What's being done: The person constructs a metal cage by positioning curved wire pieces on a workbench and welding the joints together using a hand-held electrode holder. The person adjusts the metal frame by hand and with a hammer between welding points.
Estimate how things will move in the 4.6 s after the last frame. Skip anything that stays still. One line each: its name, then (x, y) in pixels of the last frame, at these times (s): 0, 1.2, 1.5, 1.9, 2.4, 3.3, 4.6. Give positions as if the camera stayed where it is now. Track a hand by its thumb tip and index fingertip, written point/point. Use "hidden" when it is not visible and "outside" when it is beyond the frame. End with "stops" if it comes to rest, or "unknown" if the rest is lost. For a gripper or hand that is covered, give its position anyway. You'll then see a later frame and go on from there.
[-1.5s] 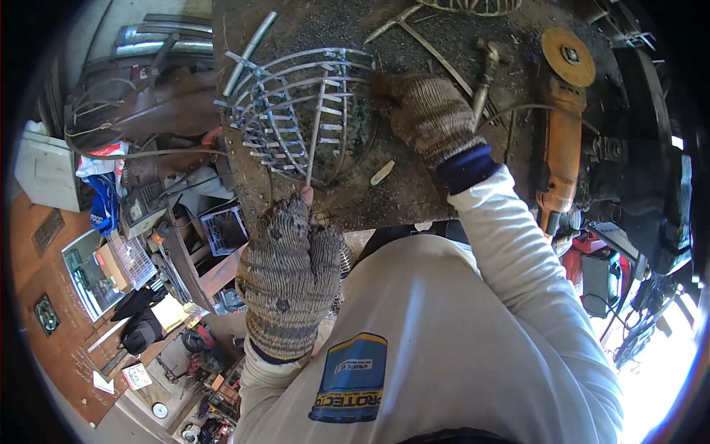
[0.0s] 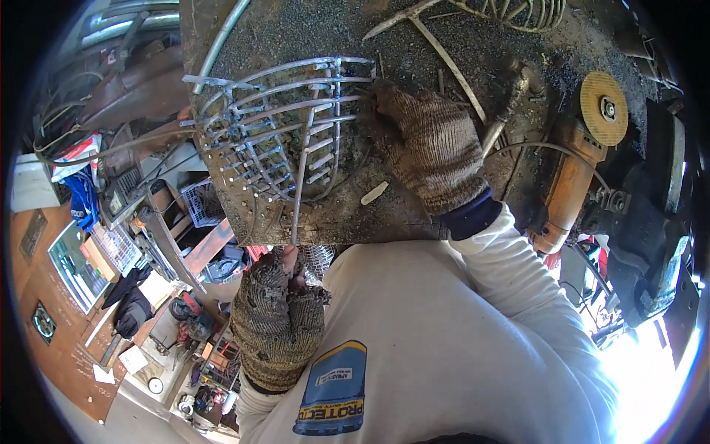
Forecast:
thin straight metal rod: (302, 178) (306, 180) (304, 180) (302, 174) (295, 167) (265, 169) (266, 154)
welding electrode holder: hidden hidden hidden hidden hidden (563, 334) (537, 219)
left hand: (300, 287)/(289, 248) (315, 287)/(296, 247) (307, 287)/(293, 250) (299, 280)/(291, 247) (293, 266)/(281, 232) (253, 232)/(250, 210) (248, 235)/(243, 211)
right hand: (373, 123)/(377, 100) (375, 122)/(378, 94) (372, 124)/(373, 94) (374, 122)/(375, 95) (497, 60)/(473, 32) (472, 328)/(503, 286) (536, 220)/(537, 220)

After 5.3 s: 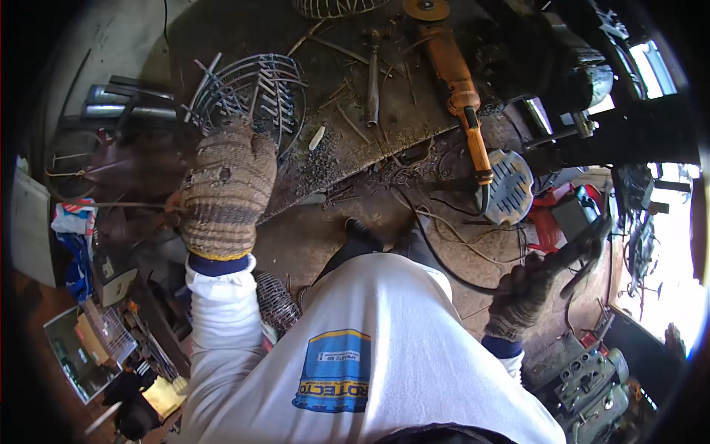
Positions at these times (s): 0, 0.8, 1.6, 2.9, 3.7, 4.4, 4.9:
welding electrode holder: (577, 251) (373, 35) (357, 52) (364, 56) (362, 55) (353, 64) (363, 77)
left hand: (261, 148)/(244, 130) (259, 162)/(242, 140) (256, 164)/(248, 131) (257, 169)/(248, 134) (262, 171)/(248, 136) (260, 165)/(251, 131) (262, 165)/(253, 131)
right hand: (547, 270)/(539, 255) (396, 70)/(394, 74) (383, 78)/(381, 66) (394, 102)/(385, 79) (386, 78)/(390, 69) (385, 99)/(382, 76) (422, 121)/(402, 107)

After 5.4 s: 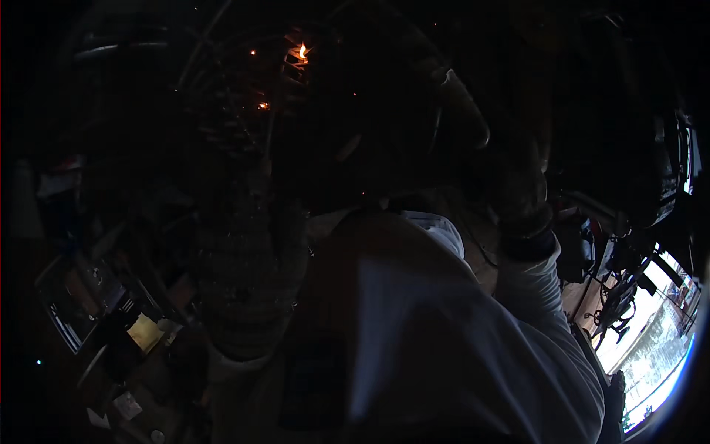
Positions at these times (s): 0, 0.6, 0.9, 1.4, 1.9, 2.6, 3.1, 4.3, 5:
welding electrode holder: (442, 75) (421, 77) (416, 76) (433, 70) (420, 73) (414, 82) (422, 73) (410, 85) (417, 81)
left hand: (282, 203)/(273, 159) (277, 211)/(263, 170) (278, 209)/(264, 167) (276, 208)/(264, 164) (276, 207)/(266, 166) (275, 208)/(262, 166) (277, 209)/(260, 163) (283, 202)/(266, 156) (281, 211)/(262, 164)
right hand: (464, 140)/(465, 99) (457, 144)/(451, 109) (473, 160)/(463, 131) (465, 136)/(465, 91) (450, 148)/(457, 94) (466, 154)/(459, 126) (453, 142)/(459, 90) (459, 149)/(458, 130) (448, 148)/(451, 102)

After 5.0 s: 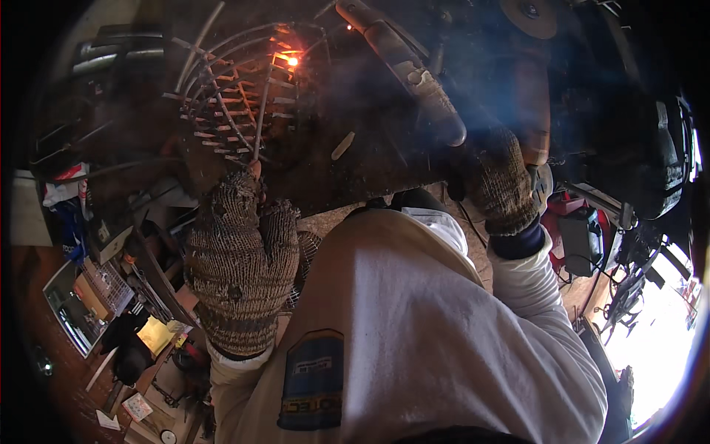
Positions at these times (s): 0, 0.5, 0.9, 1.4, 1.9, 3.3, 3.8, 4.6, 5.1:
thin straight metal rod: (263, 109) (267, 105) (267, 107) (267, 108) (265, 106) (205, 98) (155, 136) (121, 163) (172, 135)
welding electrode holder: (408, 73) (406, 74) (404, 76) (448, 61) (455, 77) (555, 265) (532, 216) hidden hidden
left hand: (276, 206)/(255, 161) (277, 206)/(262, 159) (278, 202)/(259, 160) (279, 198)/(260, 157) (277, 199)/(257, 161) (149, 163)/(155, 142) (146, 270)/(130, 229) (171, 265)/(146, 231) (189, 187)/(187, 169)
right hand: (442, 139)/(445, 93) (442, 139)/(440, 93) (454, 157)/(441, 134) (467, 137)/(467, 99) (465, 148)/(473, 99) (537, 259)/(537, 252) (525, 201)/(526, 201) (561, 245)/(566, 244) (430, 102)/(463, 81)

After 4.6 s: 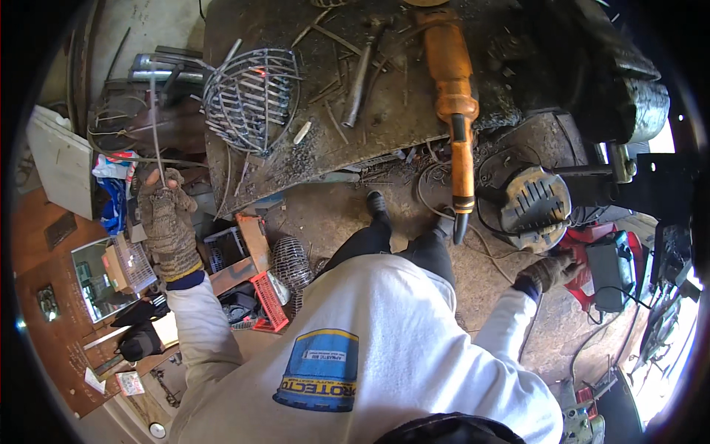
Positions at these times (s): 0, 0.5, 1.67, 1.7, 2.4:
thin straight metal rod: (154, 124) (198, 133) (212, 130) stops
metal-handled hammer: (363, 71) (363, 71) (295, 105) (298, 103) (326, 97)
left hand: (165, 195)/(158, 171) (205, 173)/(206, 160) (215, 179)/(220, 162) (216, 179)/(220, 162) (218, 171)/(227, 168)
right hand: (571, 252)/(580, 253) (366, 91)/(397, 70) (308, 135)/(330, 114) (310, 133)/(331, 115) (327, 141)/(342, 115)

